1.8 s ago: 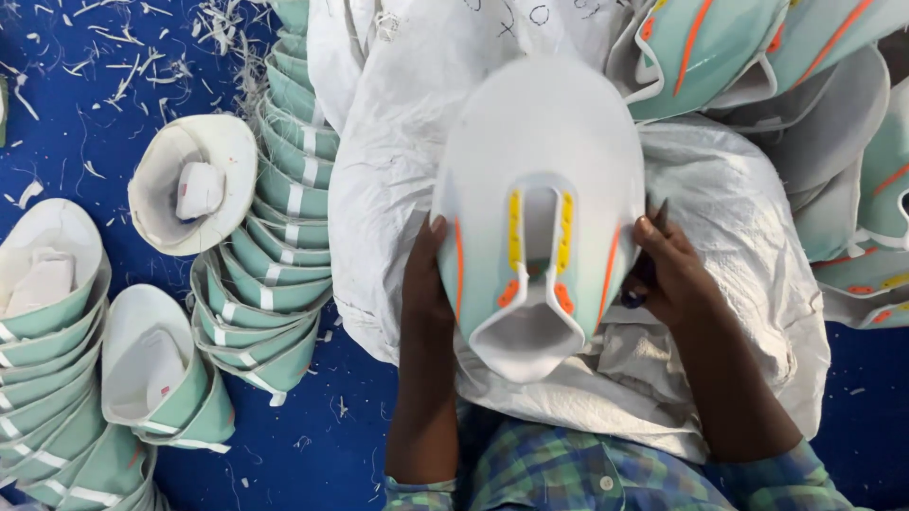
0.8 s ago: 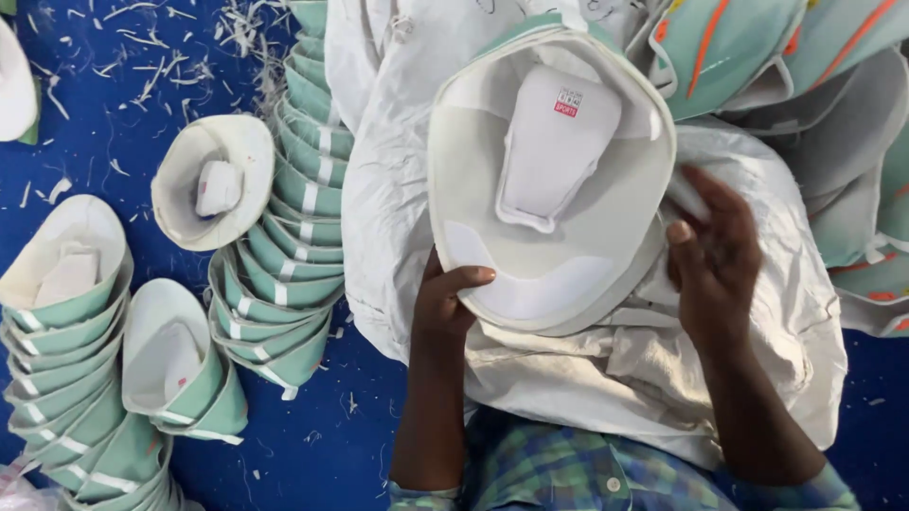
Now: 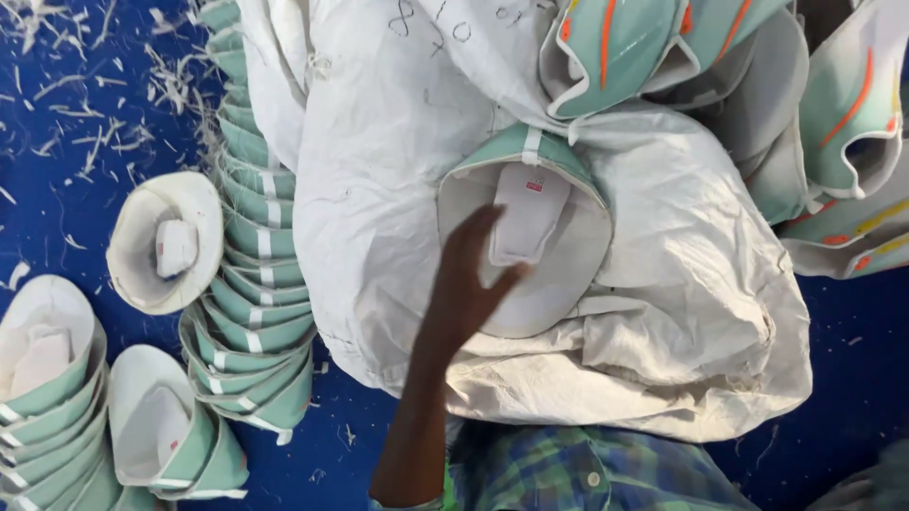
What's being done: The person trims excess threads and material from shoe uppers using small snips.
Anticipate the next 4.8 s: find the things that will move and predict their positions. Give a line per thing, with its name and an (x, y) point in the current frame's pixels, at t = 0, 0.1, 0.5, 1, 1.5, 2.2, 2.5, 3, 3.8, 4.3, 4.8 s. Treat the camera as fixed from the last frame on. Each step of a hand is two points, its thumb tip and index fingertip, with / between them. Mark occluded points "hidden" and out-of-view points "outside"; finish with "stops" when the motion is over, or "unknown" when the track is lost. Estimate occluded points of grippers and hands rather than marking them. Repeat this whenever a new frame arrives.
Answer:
mint and white shoe upper: (525, 227) (525, 227) (510, 223) (509, 216) (510, 215) (516, 215) (510, 219) (510, 216) (505, 211) (509, 211) (503, 216)
small dark thread snips: hidden hidden (554, 237) (541, 245) (517, 250) (515, 249) (528, 242) (514, 251) (538, 223) (547, 216) (555, 223)
left hand: (523, 266)/(492, 205) (548, 273)/(517, 211) (493, 228)/(473, 215) (486, 242)/(483, 223) (492, 244)/(491, 243) (462, 238)/(460, 231) (506, 265)/(476, 248) (476, 251)/(474, 256) (485, 222)/(471, 214) (267, 252)/(261, 235) (442, 194)/(429, 175)

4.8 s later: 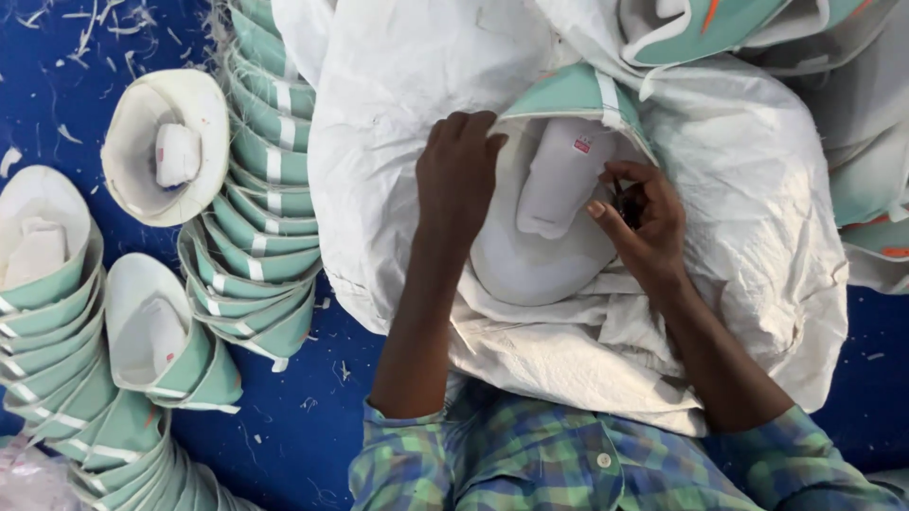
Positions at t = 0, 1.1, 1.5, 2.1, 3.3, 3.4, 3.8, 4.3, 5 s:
mint and white shoe upper: (561, 179) (518, 164) (524, 164) (522, 164) (530, 182) (527, 184) (534, 178) stops
small dark thread snips: (622, 199) (600, 204) (601, 205) (621, 201) (600, 189) (613, 190) (600, 222) (592, 216) (587, 213)
left hand: (501, 143)/(492, 117) (458, 181)/(458, 178) (276, 235)/(285, 236) (539, 159)/(489, 99) (494, 210)/(486, 206) (486, 213)/(482, 210) (493, 204)/(492, 197) (498, 214)/(497, 205) (499, 214)/(500, 204)
right hand: (594, 210)/(612, 172) (575, 213)/(590, 177) (575, 213)/(591, 178) (588, 198)/(599, 167) (554, 203)/(566, 188) (571, 195)/(584, 182) (579, 222)/(569, 195) (556, 226)/(561, 221) (551, 230)/(557, 220)

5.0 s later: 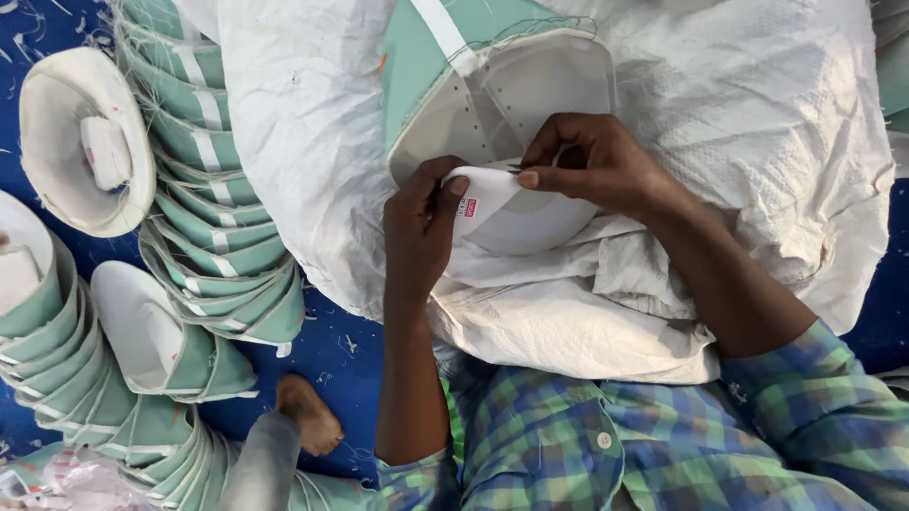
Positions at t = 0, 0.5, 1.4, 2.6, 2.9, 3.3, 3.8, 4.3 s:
mint and white shoe upper: (500, 121) (499, 124) (505, 136) (535, 211) (526, 207) (542, 137) (542, 163) (547, 168)
small dark thread snips: (565, 156) (580, 150) (600, 126) (588, 175) (584, 188) (647, 165) (620, 175) (581, 198)
left hand: (461, 178)/(461, 165) (448, 170)/(447, 149) (448, 168)/(460, 151) (430, 283)/(416, 218) (412, 231)/(406, 210) (242, 288)/(257, 285) (468, 239)/(425, 207) (477, 188)/(466, 189)
right hand: (525, 184)/(532, 169) (558, 160)/(575, 131) (576, 138)/(593, 120) (642, 142)/(673, 107) (551, 209)/(563, 170) (583, 183)/(616, 143) (563, 204)/(581, 155) (564, 217)/(563, 172)

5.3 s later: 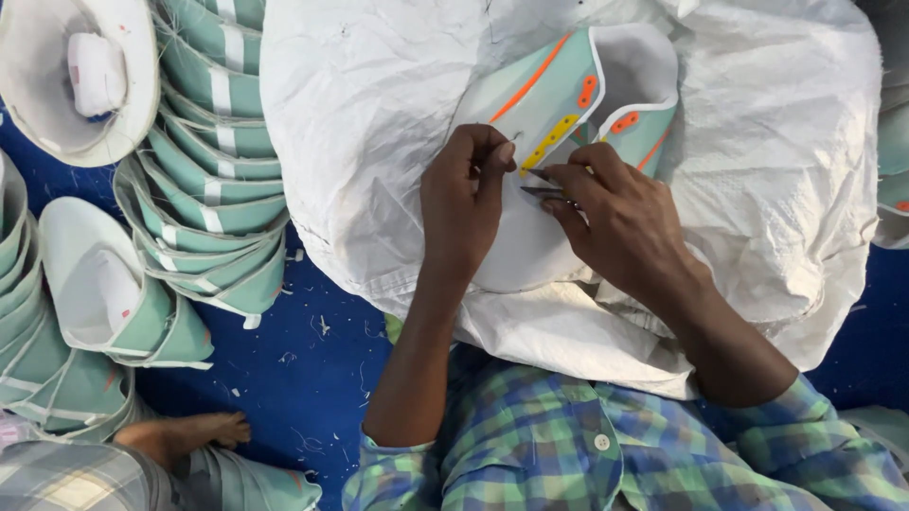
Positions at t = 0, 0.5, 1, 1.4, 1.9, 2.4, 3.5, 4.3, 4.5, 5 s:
mint and white shoe upper: (565, 149) (563, 146) (567, 143) (566, 137) (569, 140) (566, 136) (579, 41) (657, 68) (636, 110) (717, 61)
small dark thread snips: (554, 192) (565, 200) (547, 186) (667, 169) (609, 207) (592, 198) (730, 185) (768, 224) (735, 242) (836, 216)
left hand: (509, 143)/(502, 145) (529, 155)/(513, 163) (532, 157)/(507, 169) (572, 222)/(572, 199) (545, 187)/(540, 186) (529, 189)/(524, 186) (571, 215)/(572, 185) (554, 177)/outside (648, 163)/(585, 76) (430, 151)/(376, 87)
right hand: (548, 209)/(550, 175) (559, 219)/(559, 184) (553, 201)/(550, 184) (644, 179)/(667, 145) (593, 223)/(604, 189) (580, 211)/(580, 191) (719, 150)/(700, 127) (697, 204)/(743, 177) (665, 228)/(707, 197) (831, 162)/(816, 181)

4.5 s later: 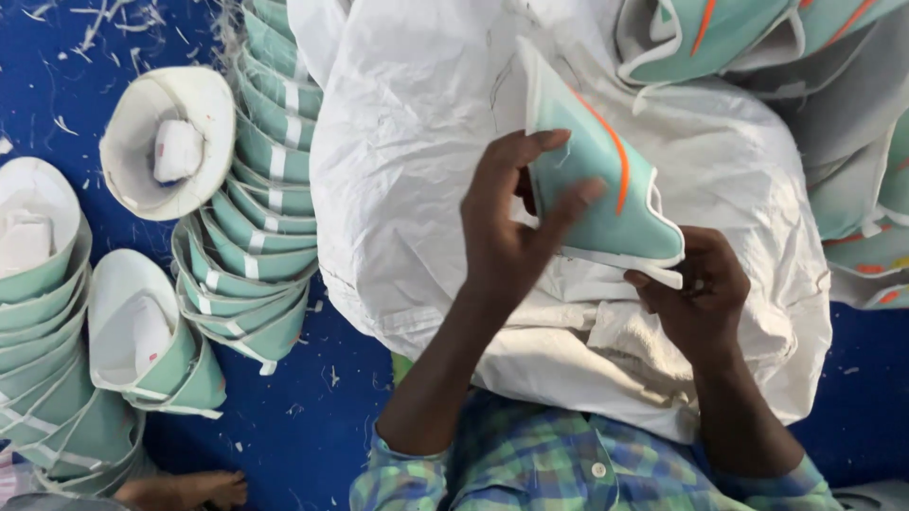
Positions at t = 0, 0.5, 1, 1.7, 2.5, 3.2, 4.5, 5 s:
mint and white shoe upper: (596, 173) (652, 145) (635, 157) (581, 174) (643, 180) (643, 183) (620, 174) (616, 177)
small dark thread snips: (689, 281) (754, 252) (743, 267) (671, 232) (745, 265) (764, 238) (644, 262) (645, 262)
left hand: (602, 200)/(555, 142) (446, 199)/(410, 153) (651, 245)/(632, 162) (552, 209)/(550, 195) (630, 215)/(633, 211) (613, 285)/(576, 202) (617, 280)/(618, 266) (609, 305)/(615, 295)
right hand: (633, 272)/(662, 245) (741, 212)/(736, 227) (734, 249)/(783, 193) (629, 244)/(659, 202) (710, 235)/(775, 176) (714, 217)/(744, 168) (637, 268)/(647, 257) (638, 265)/(652, 256)

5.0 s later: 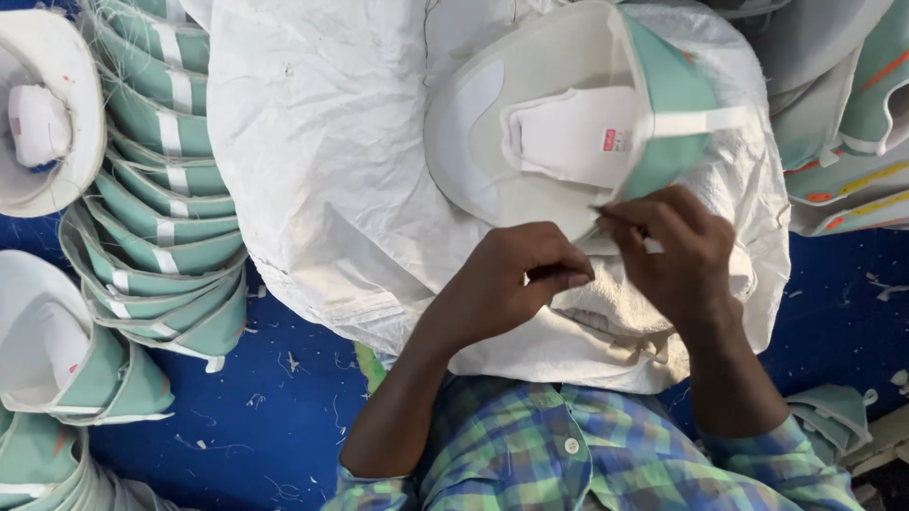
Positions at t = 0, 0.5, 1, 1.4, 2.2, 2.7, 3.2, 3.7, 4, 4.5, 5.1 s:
mint and white shoe upper: (575, 121) (575, 123) (583, 129) (584, 129) (605, 194) (563, 192) (468, 104) (514, 109) (523, 60) (456, 141) (526, 129)
small dark thread snips: (611, 217) (699, 179) (701, 190) (685, 183) (745, 209) (700, 173) (688, 176) (663, 159) (639, 233) (639, 211) hidden
left hand: (575, 273)/(580, 261) (397, 200)/(341, 158) (466, 175)/(466, 166) (336, 176)/(223, 162) (533, 213)/(533, 193) (398, 149)/(310, 83) (376, 174)/(373, 137) (420, 200)/(416, 162) (472, 229)/(372, 135) (382, 226)/(327, 124) (405, 199)/(438, 174)
right hand: (604, 220)/(618, 210) (664, 175)/(705, 156) (643, 185)/(710, 144) (645, 173)/(701, 128) (690, 184)/(755, 141) (661, 158)/(670, 140) (695, 125)/(685, 105) (656, 137)/(643, 134) (593, 212)/(601, 208) (585, 195)/(600, 151) (619, 149)/(631, 125)

